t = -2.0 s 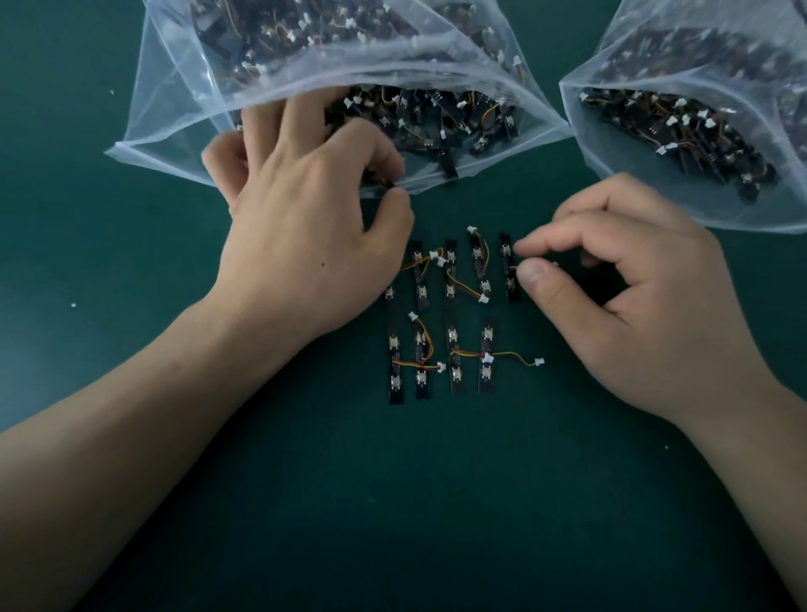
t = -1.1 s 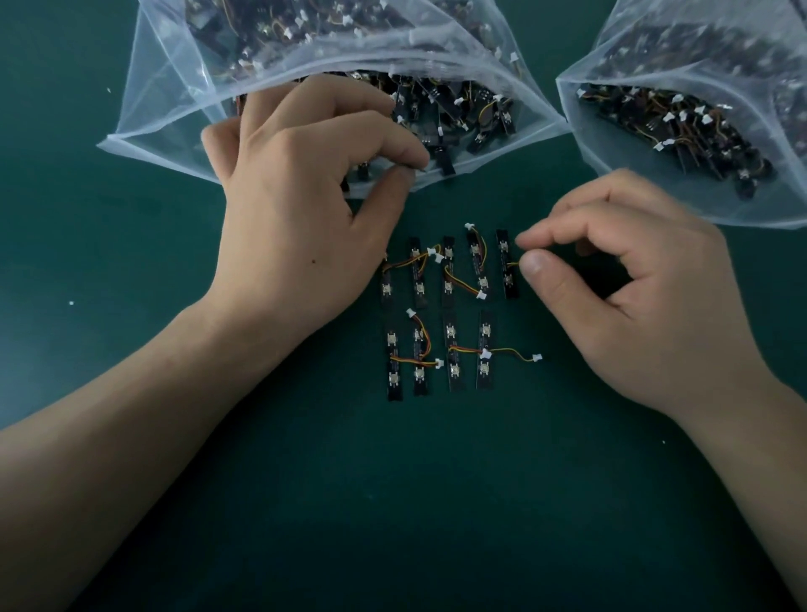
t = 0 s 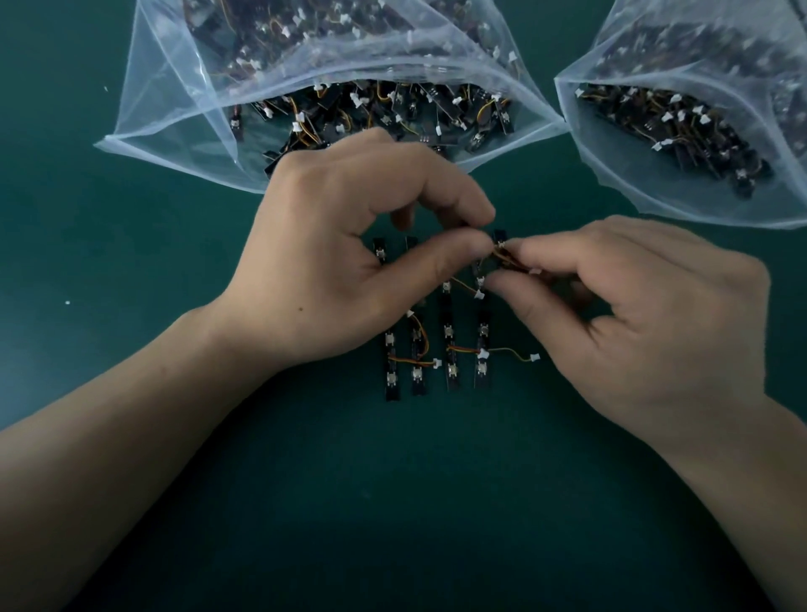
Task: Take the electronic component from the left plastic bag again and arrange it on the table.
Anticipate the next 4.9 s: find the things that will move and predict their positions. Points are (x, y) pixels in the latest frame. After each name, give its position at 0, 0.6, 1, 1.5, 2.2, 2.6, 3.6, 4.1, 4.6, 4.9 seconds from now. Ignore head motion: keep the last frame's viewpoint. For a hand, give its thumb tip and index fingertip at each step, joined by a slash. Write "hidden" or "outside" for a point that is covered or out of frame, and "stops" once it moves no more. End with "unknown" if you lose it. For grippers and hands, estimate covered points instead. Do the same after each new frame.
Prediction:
black circuit strip with orange wire: (482, 350) (482, 350) (482, 350) (482, 350) (482, 350) (476, 348) (466, 347) (468, 355) (486, 353) (483, 355)
black circuit strip with orange wire: (496, 254) (498, 257) (508, 254) (497, 274) (566, 324) (533, 349) hidden hidden hidden (522, 332)
left hand: (476, 230)/(466, 209) (484, 239)/(471, 235) (490, 231)/(498, 205) (485, 238)/(499, 199) (432, 192)/(456, 185) (433, 202)/(460, 199) (452, 261)/(461, 266) (453, 262)/(461, 272) (449, 251)/(461, 260) (435, 228)/(452, 243)
right hand: (513, 261)/(523, 257) (517, 264)/(524, 268) (533, 251)/(540, 252) (539, 244)/(530, 256) (586, 298)/(591, 315) (545, 331)/(554, 342) (500, 346)/(505, 329) (495, 340)/(503, 341) (513, 340)/(526, 346) (558, 297)/(544, 302)

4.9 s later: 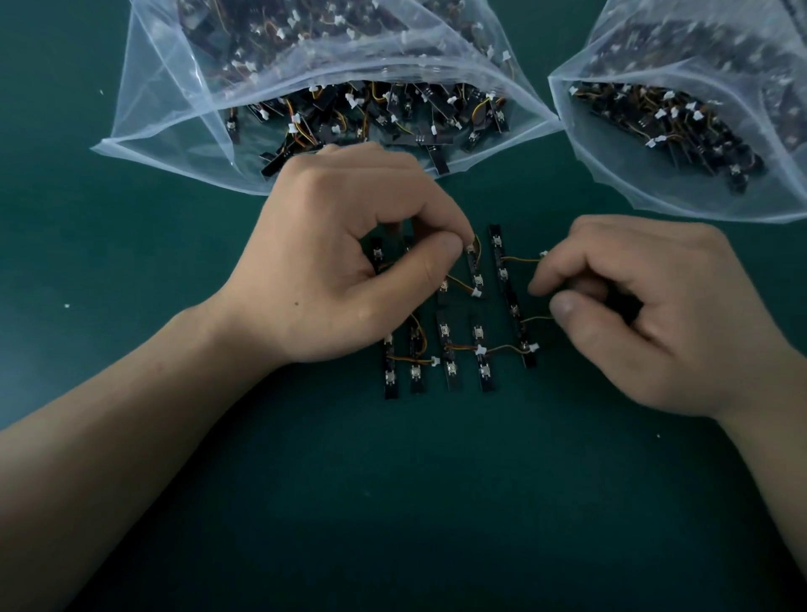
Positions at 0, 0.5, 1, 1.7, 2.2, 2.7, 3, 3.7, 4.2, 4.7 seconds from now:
black circuit strip with orange wire: (380, 266) (380, 266) (380, 266) (380, 266) (380, 266) (402, 267) (416, 267) hidden hidden hidden
black circuit strip with orange wire: hidden (416, 267) (416, 267) (416, 267) (416, 267) (416, 267) (416, 267) (468, 243) hidden hidden
black circuit strip with orange wire: (443, 268) (443, 268) (443, 268) (443, 268) (443, 268) (443, 268) (443, 268) (470, 251) hidden hidden
black circuit strip with orange wire: (472, 261) (472, 261) (472, 261) (472, 261) (472, 261) (472, 261) (472, 261) (479, 243) hidden hidden
black circuit strip with orange wire: (499, 257) (499, 257) (499, 257) (499, 257) (499, 257) (499, 257) (499, 257) (491, 242) hidden hidden
bunch of black wired circuit strips: hidden hidden hidden hidden hidden hidden hidden (476, 244) (503, 220) (592, 260)
left hand: (432, 228)/(449, 242) (363, 182)/(334, 230) (342, 158)/(298, 211) (354, 175)/(306, 215) (371, 187)/(317, 215) (357, 224)/(306, 258) (380, 221)/(372, 259) (404, 227)/(454, 230) (409, 227)/(483, 219) (376, 334)/(470, 303)
right hand: (555, 295)/(541, 300) (586, 221)/(567, 240) (598, 219)/(554, 219) (602, 220)/(555, 219) (567, 220)/(564, 224) (574, 212)/(570, 249) (553, 226)/(542, 253) (511, 222)/(497, 239) (475, 241)/(502, 237) (575, 277)/(619, 277)

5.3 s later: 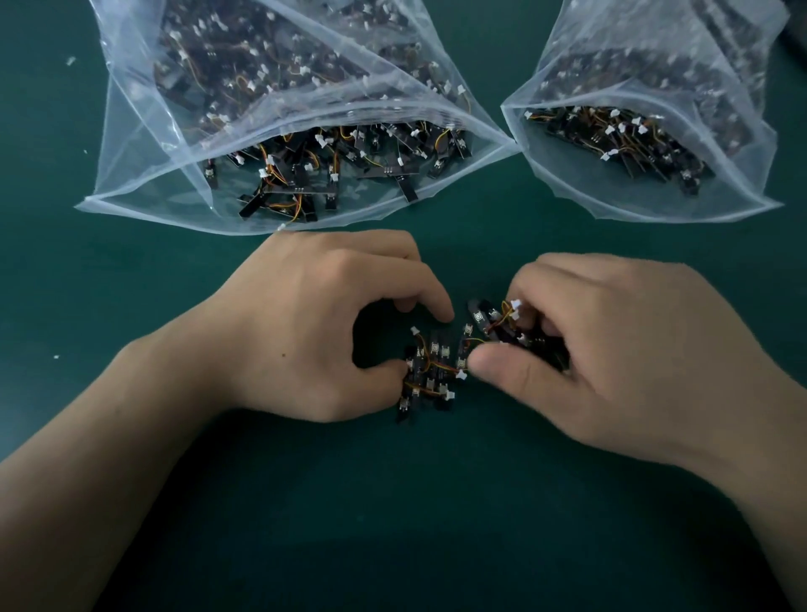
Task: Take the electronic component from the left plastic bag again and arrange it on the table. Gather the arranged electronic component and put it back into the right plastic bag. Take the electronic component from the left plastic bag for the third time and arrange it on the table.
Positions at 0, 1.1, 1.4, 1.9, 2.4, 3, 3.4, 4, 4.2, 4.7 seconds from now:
bunch of black wired circuit strips: (504, 324) (458, 289) (459, 283) (593, 150) (588, 139) (594, 134) (594, 134) hidden hidden hidden
left hand: (405, 373)/(453, 326) (432, 300)/(444, 266) (426, 291)/(443, 260) (421, 277)/(438, 253) (428, 281)/(444, 265) (348, 215)/(357, 200) (353, 211)/(344, 171) (411, 227)/(405, 231) (403, 234)/(404, 226) (406, 223)/(413, 223)
right hand: (469, 337)/(533, 342) (469, 306)/(484, 294) (477, 295)/(489, 292) (589, 185)/(623, 131) (590, 183)/(602, 155) (535, 206)/(534, 207) (500, 242)/(493, 247) (444, 245)/(437, 165) (451, 236)/(437, 233) (444, 244)/(436, 232)

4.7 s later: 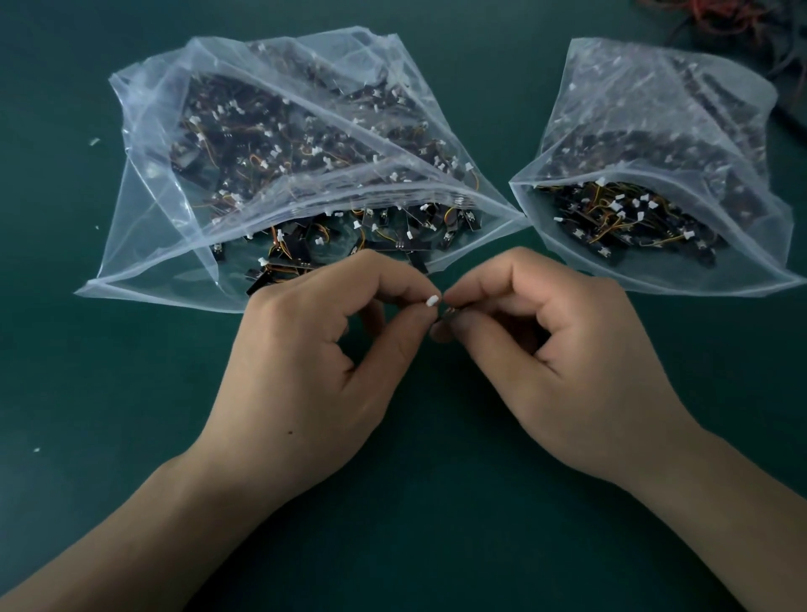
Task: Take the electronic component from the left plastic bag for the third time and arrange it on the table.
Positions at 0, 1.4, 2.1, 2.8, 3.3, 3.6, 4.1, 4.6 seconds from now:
black circuit strip with orange wire: hidden (388, 360) (387, 352) (396, 358) (412, 356) (411, 360) (409, 367) (412, 377)
black circuit strip with orange wire: hidden (465, 320) (478, 322) (489, 350) (471, 358) (455, 367) stops
left hand: (417, 305)/(425, 306) (409, 368)/(412, 367) (430, 358)/(425, 354) (428, 379)/(408, 352) (422, 369)/(414, 325) (424, 382)/(412, 344) (425, 386)/(402, 358) (433, 379)/(419, 325)
right hand: (456, 322)/(449, 313) (482, 341)/(478, 325) (489, 346)/(492, 345) (525, 332)/(501, 343) (476, 363)/(497, 335) (467, 371)/(467, 354) (491, 311)/(482, 292) (525, 297)/(526, 298)

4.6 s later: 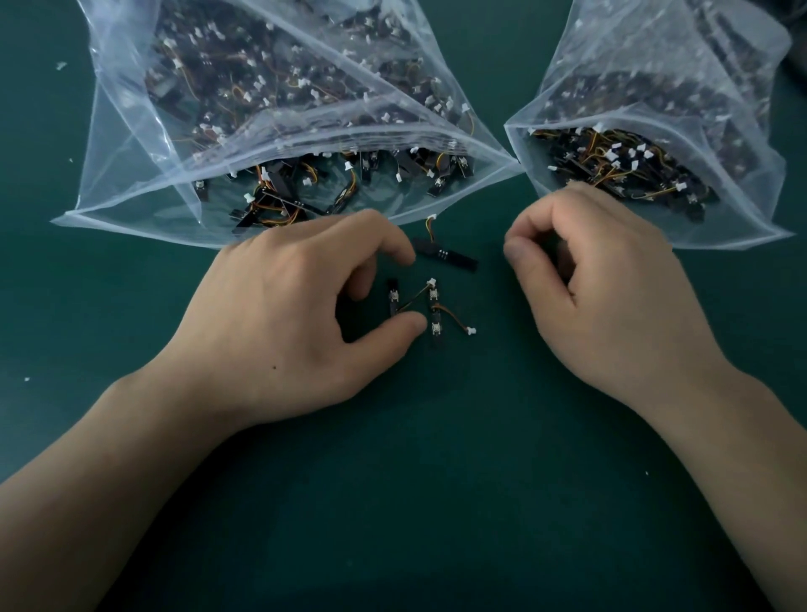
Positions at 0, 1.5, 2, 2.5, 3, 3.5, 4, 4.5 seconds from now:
black circuit strip with orange wire: (445, 255) (445, 255) (490, 270) (495, 288) (452, 289) (483, 320) hidden hidden
left hand: (417, 319)/(406, 267) (442, 334)/(431, 280) (442, 335)/(432, 281) (437, 336)/(425, 279) (434, 333)/(427, 279) (437, 335)/(429, 280) stops
right hand: (513, 245)/(514, 246) (538, 259)/(517, 236) (504, 297)/(505, 296) (493, 309)/(502, 307) (454, 313)/(446, 272) (529, 320)/(517, 315) (466, 309)/(473, 317) (465, 311)/(465, 284)

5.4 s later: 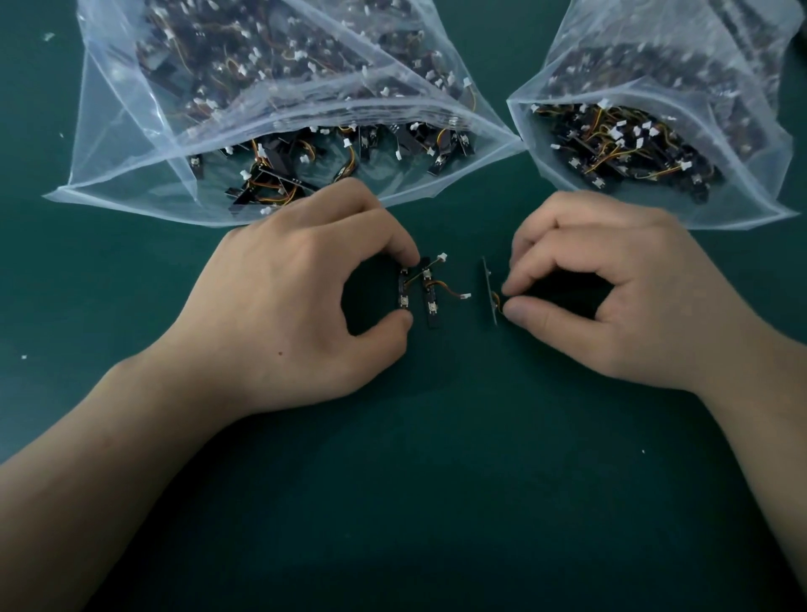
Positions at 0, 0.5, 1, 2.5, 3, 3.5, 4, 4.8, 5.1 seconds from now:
black circuit strip with orange wire: (490, 290) (484, 291) (475, 287) (464, 289) stops
black circuit strip with orange wire: hidden hidden hidden hidden (430, 189) (471, 259) (538, 264) (504, 288) (502, 288)
small clump of black wired circuit strips: hidden hidden hidden (360, 173) (401, 165) (430, 230) (340, 255) (327, 274) (330, 276)
left hand: (407, 314)/(417, 265) (406, 313)/(419, 260) (444, 321)/(430, 249) (318, 199)/(356, 183) (355, 181)/(389, 190) (377, 218)/(425, 193) (332, 272)/(378, 271) (341, 271)/(357, 294) (346, 279)/(360, 295)
right hand: (506, 305)/(510, 294) (485, 314)/(478, 259) (478, 311)/(467, 248) (479, 292)/(470, 252) (511, 242)/(509, 202) (499, 252)/(495, 262) (524, 264)/(504, 245) (533, 257)/(516, 242) (504, 302)/(511, 279)

